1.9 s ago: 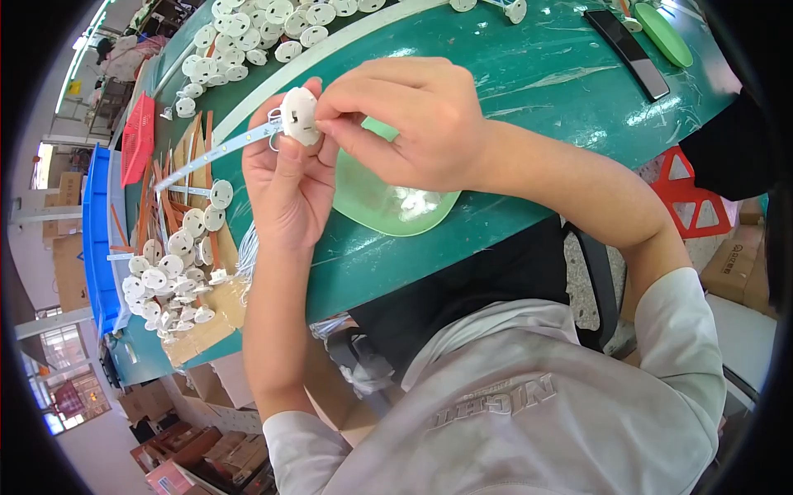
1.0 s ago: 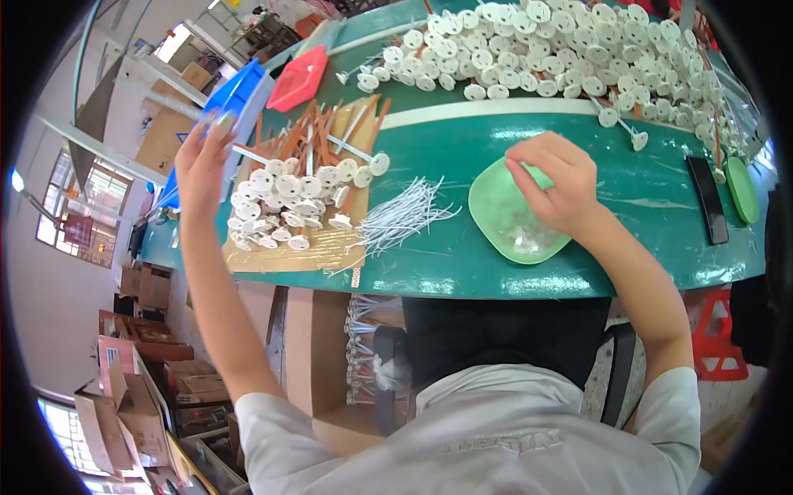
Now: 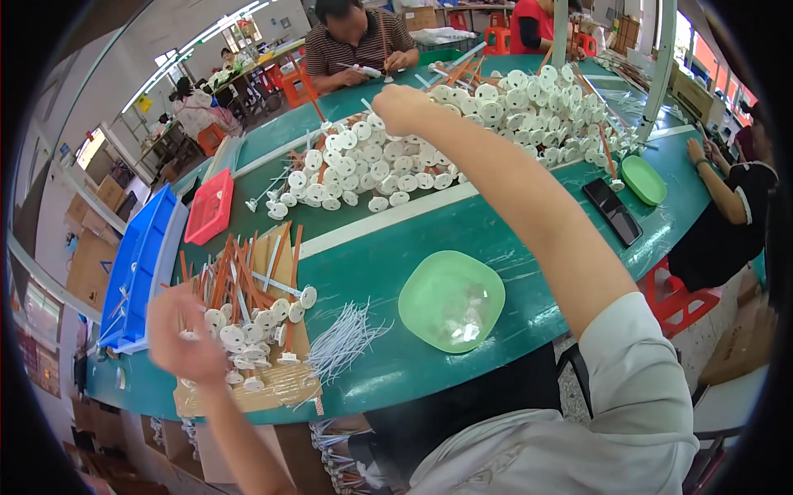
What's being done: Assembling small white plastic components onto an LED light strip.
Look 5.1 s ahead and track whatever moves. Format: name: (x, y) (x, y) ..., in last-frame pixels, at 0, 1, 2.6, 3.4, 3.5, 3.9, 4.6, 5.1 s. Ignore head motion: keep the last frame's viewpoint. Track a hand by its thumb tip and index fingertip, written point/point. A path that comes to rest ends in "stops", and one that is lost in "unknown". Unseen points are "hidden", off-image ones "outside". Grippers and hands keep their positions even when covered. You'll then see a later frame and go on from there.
LED strip with round white base: hidden (391, 203) (386, 220) (395, 222) (395, 223) (390, 226) (398, 241) (393, 256)
left hand: (193, 299)/(194, 294) (419, 267)/(422, 244) (419, 264)/(409, 222) (426, 269)/(417, 227) (425, 269)/(417, 227) (420, 258)/(410, 226) (402, 254)/(406, 234) (398, 257)/(414, 234)
right hand: (394, 116)/(386, 111) (448, 263)/(448, 250) (464, 323)/(455, 316) (447, 296)/(445, 293) (445, 293)/(443, 292) (441, 287)/(432, 285) (447, 256)/(444, 248) (444, 264)/(443, 256)

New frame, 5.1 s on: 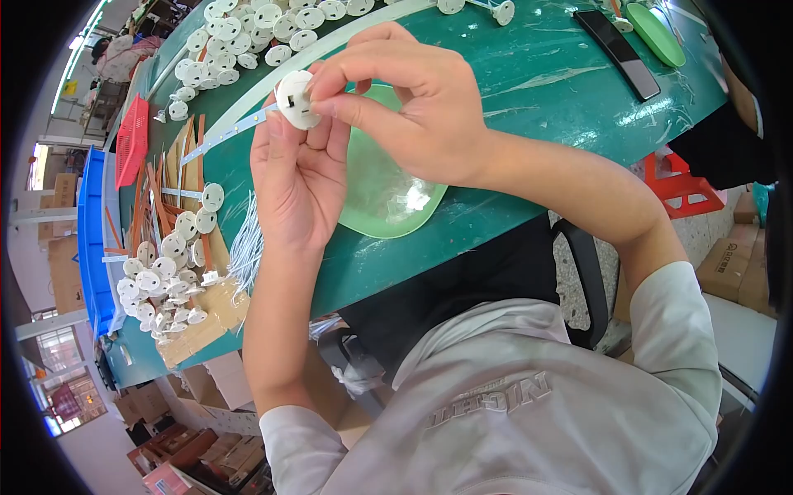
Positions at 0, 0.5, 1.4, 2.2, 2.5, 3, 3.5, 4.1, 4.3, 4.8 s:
LED strip with round white base: (252, 120) (246, 120) (221, 101) (52, 312) (54, 275) hidden hidden hidden hidden hidden
LED strip with round white base: hidden hidden hidden hidden hidden hidden hidden (165, 107) (265, 135) (247, 43)
left hand: (265, 117)/(293, 77) (281, 112)/(294, 79) (312, 106)/(302, 77) (120, 328)/(80, 283) (117, 310)/(99, 280) (147, 326)/(146, 326) (157, 91)/(157, 90) (182, 87)/(197, 92) (231, 110)/(270, 90) (311, 127)/(294, 59)
right hand: (338, 108)/(326, 96) (341, 114)/(332, 104) (339, 105)/(334, 95) (352, 115)/(348, 114) (353, 119)/(351, 118) (350, 136)/(343, 134) (360, 147)/(354, 142) (352, 149)/(350, 141) (333, 148)/(335, 121) (345, 122)/(329, 101)

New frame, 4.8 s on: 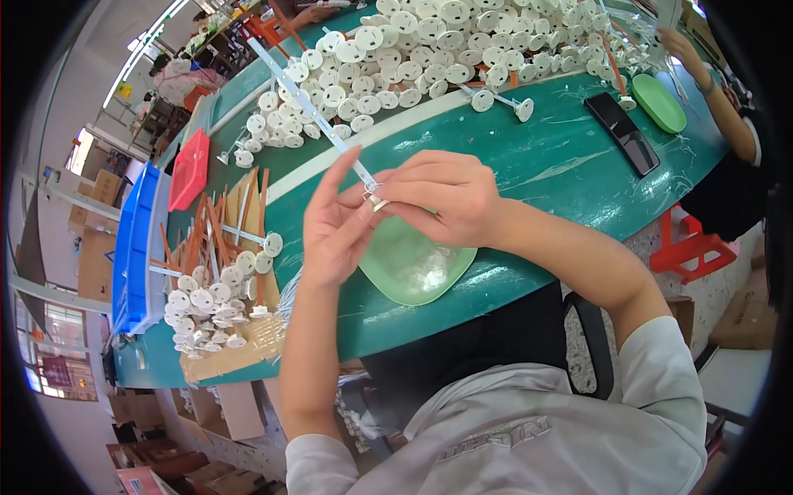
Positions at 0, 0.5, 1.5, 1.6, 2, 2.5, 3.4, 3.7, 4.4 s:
LED strip with round white base: (328, 132) (314, 144) (307, 157) (305, 156) (303, 158) (295, 161) (322, 149) (325, 150) (316, 150)
left hand: (372, 208)/(360, 150) (378, 225)/(357, 150) (388, 191)/(380, 165) (387, 193)/(381, 166) (390, 197)/(383, 171) (381, 199)/(376, 174) (370, 184)/(378, 170) (371, 182)/(380, 172) (352, 189)/(359, 173)
right hand: (397, 208)/(389, 193) (408, 213)/(395, 213) (424, 228)/(412, 224) (424, 227)/(410, 223) (425, 232)/(405, 228) (433, 261)/(425, 258) (393, 189)/(387, 184) (396, 202)/(386, 191) (392, 196)/(393, 186)

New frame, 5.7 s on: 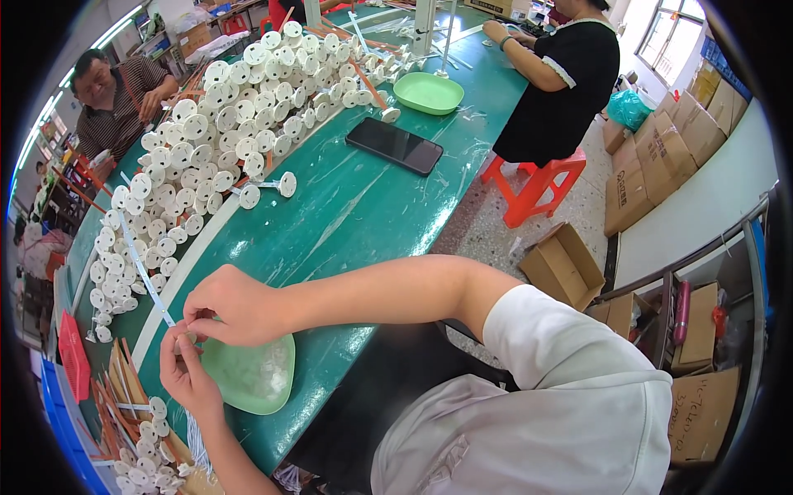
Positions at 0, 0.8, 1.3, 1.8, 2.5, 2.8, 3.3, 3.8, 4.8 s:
LED strip with round white base: (154, 293) (147, 314) (146, 351) (146, 362) hidden hidden hidden hidden hidden
left hand: (184, 337)/(186, 325) (173, 343)/(167, 306) (194, 344)/(175, 317) (203, 344)/(183, 319) unknown
right hand: (203, 330)/(203, 322) (201, 332)/(198, 328) (205, 332)/(198, 327) (203, 336)/(199, 331) (208, 313)/(204, 313) (216, 321)/(213, 322) (221, 331)/(220, 331) (230, 353)/(233, 348) (213, 339)/(204, 322)

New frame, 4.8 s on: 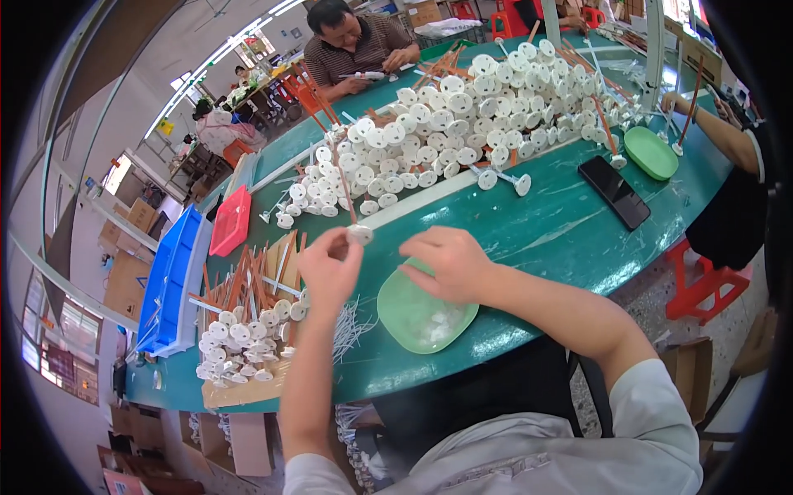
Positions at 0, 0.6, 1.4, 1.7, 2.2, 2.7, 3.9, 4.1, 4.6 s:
LED strip with round white base: (351, 208) (397, 231) (350, 242) (348, 237) (349, 245) (364, 232) (366, 249) stops
left hand: (358, 240)/(352, 235) (387, 264)/(383, 259) (402, 293)/(398, 264) (399, 290)/(395, 257) (369, 264)/(373, 256) (375, 264)/(375, 255) (380, 269)/(378, 265) (365, 265)/(368, 265) (369, 267)/(378, 267)
right hand: (410, 271)/(411, 255) (417, 266)/(412, 251) (413, 281)/(403, 272) (423, 278)/(408, 271) (423, 284)/(405, 274) (423, 274)/(409, 264) (422, 276)/(406, 269) stops

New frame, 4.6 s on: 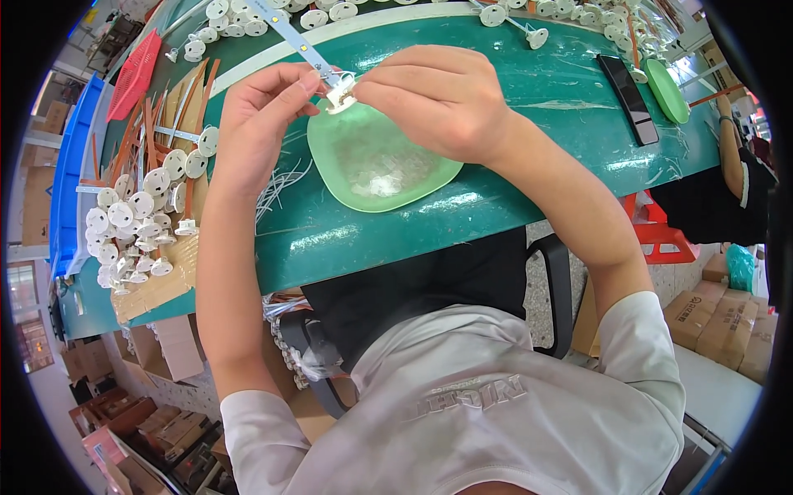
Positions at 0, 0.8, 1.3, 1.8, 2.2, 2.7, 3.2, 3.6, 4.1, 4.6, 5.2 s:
LED strip with round white base: (307, 52) (302, 60) (305, 52) (297, 51) (305, 46) (321, 32) (311, 18) (286, 39) (286, 35) (304, 43) (294, 53)
left hand: (309, 79)/(324, 81) (302, 78)/(302, 61) (321, 95)/(320, 74) (324, 100)/(326, 77) (322, 96)/(318, 76) (262, 57)/(267, 52) (361, 123)/(346, 30) (346, 118)/(340, 35) (346, 120)/(334, 41) (360, 126)/(372, 62) (357, 115)/(364, 76)
right hand: (395, 105)/(376, 86) (388, 107)/(372, 95) (379, 99)/(371, 89) (380, 98)/(373, 88) (375, 104)/(372, 91) (376, 89)/(376, 77) (370, 112)/(369, 96) (375, 108)/(369, 96) (370, 118)/(369, 104) (372, 121)/(375, 101) (367, 113)/(365, 100)

